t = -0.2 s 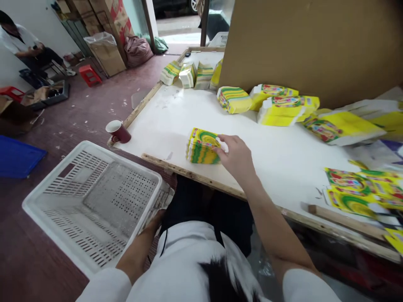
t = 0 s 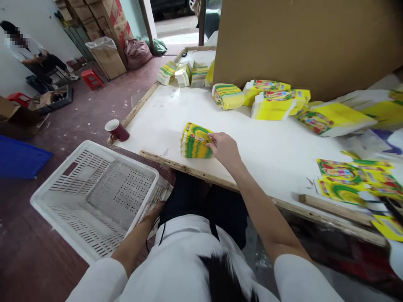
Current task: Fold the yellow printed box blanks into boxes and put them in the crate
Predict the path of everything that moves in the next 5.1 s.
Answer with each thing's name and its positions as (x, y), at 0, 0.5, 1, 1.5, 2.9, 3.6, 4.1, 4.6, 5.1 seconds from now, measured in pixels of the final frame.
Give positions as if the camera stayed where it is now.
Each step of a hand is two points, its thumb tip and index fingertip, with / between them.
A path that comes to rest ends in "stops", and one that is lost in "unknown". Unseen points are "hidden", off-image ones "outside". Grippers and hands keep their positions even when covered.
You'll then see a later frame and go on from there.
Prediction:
yellow printed box: hidden (202, 132) (209, 127) (177, 176) (159, 171) (186, 160) (184, 171) (179, 173) (185, 166)
right hand: (209, 143)/(208, 136) (209, 144)/(210, 134) (216, 146)/(220, 140) (189, 188)/(191, 186) (171, 186)/(168, 175) (197, 167)/(190, 165) (190, 167)/(191, 154) (182, 166)/(172, 167) (188, 164)/(190, 169)

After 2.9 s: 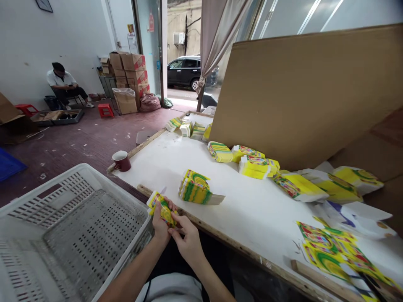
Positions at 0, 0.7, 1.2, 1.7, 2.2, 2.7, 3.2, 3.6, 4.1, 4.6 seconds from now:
yellow printed box: (162, 209) (194, 197) (187, 208) (178, 210) (188, 202) (190, 202) (193, 201) (194, 202) (194, 203) (190, 208)
left hand: (161, 199)/(168, 203) (170, 199)/(171, 189) (185, 227)/(183, 202) (177, 230)/(180, 207) (177, 216)/(184, 200) (180, 215)/(184, 199) (180, 215)/(186, 200) (181, 214)/(187, 200) (183, 220)/(186, 204) (187, 226)/(190, 206)
right hand: (170, 228)/(169, 214) (199, 211)/(192, 208) (193, 210)/(193, 196) (186, 207)/(173, 206) (190, 206)/(190, 212) (193, 211)/(192, 213) (196, 210)/(194, 216) (194, 213)/(196, 215) (190, 210)/(190, 205) (188, 218)/(188, 199)

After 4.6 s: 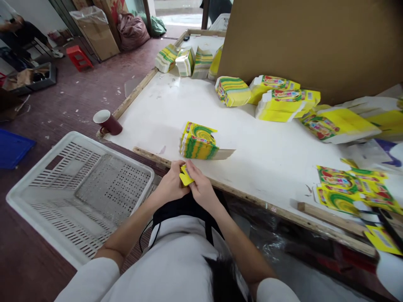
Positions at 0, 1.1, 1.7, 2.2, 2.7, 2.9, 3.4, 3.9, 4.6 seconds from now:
yellow printed box: (186, 174) (167, 170) (172, 162) (184, 162) (121, 165) (106, 170) (93, 180) stops
yellow printed box: hidden hidden hidden hidden hidden (203, 131) (185, 152) (172, 158) (185, 165)
left hand: (187, 185)/(190, 166) (147, 159)/(159, 154) (158, 156)/(162, 152) (181, 165)/(181, 162) (127, 170)/(119, 167) (118, 177)/(106, 174) (176, 165)/(176, 152) (156, 157)/(175, 148) (191, 179)/(186, 156)
right hand: (187, 179)/(186, 160) (174, 184)/(171, 175) (182, 175)/(178, 164) (192, 171)/(191, 163) (213, 148)/(219, 133) (213, 147)/(213, 135) (201, 163)/(199, 151) (183, 173)/(183, 162) (194, 173)/(184, 169)

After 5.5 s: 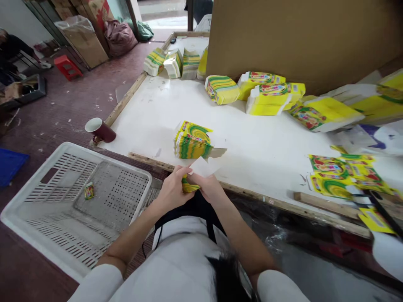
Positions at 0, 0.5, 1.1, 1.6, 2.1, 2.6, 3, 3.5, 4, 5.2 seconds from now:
yellow printed box: (193, 178) (184, 174) (181, 172) (179, 167) (180, 172) (118, 191) (120, 187) stops
yellow printed box: hidden hidden hidden hidden hidden (196, 132) (168, 165) (176, 167) (183, 169) (187, 180)
left hand: (192, 186)/(190, 169) (185, 182)/(185, 167) (184, 182)/(178, 163) (170, 168)/(161, 160) (174, 168)/(166, 163) (114, 175)/(108, 174) (163, 170)/(166, 151) (169, 166)/(169, 159) (188, 185)/(180, 162) (185, 186)/(185, 171)
right hand: (189, 170)/(187, 166) (188, 176)/(181, 160) (187, 179)/(181, 171) (188, 176)/(183, 166) (187, 178)/(186, 170) (206, 144)/(206, 133) (185, 174)/(186, 160) (184, 174)/(179, 166) (189, 177)/(180, 173) (185, 177)/(182, 161)

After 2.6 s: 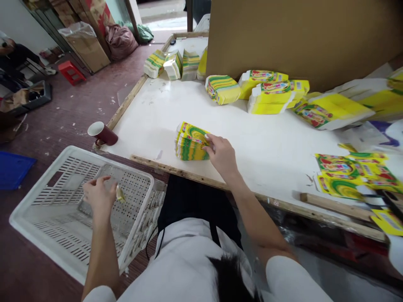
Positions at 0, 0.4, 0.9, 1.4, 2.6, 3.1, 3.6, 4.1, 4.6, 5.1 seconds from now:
yellow printed box: (195, 133) (169, 167) (176, 170) (183, 171) (188, 182) (180, 176) (182, 171) (180, 172) (153, 188) (125, 206)
yellow printed box: hidden hidden hidden hidden hidden hidden hidden hidden (196, 132) (163, 166)
left hand: (115, 178)/(110, 177) (163, 173)/(165, 153) (169, 169)/(169, 161) (189, 187)/(181, 164) (186, 188)/(185, 173) (181, 185)/(177, 170) (183, 180)/(169, 160) (174, 171)/(170, 164) unknown
right hand: (206, 145)/(206, 134) (185, 176)/(186, 162) (185, 176)/(180, 168) (190, 180)/(180, 175) (185, 179)/(183, 162) (186, 184)/(179, 171) (189, 179)/(186, 170) (190, 179)/(185, 173) (203, 148)/(205, 133) (179, 176)/(179, 158)

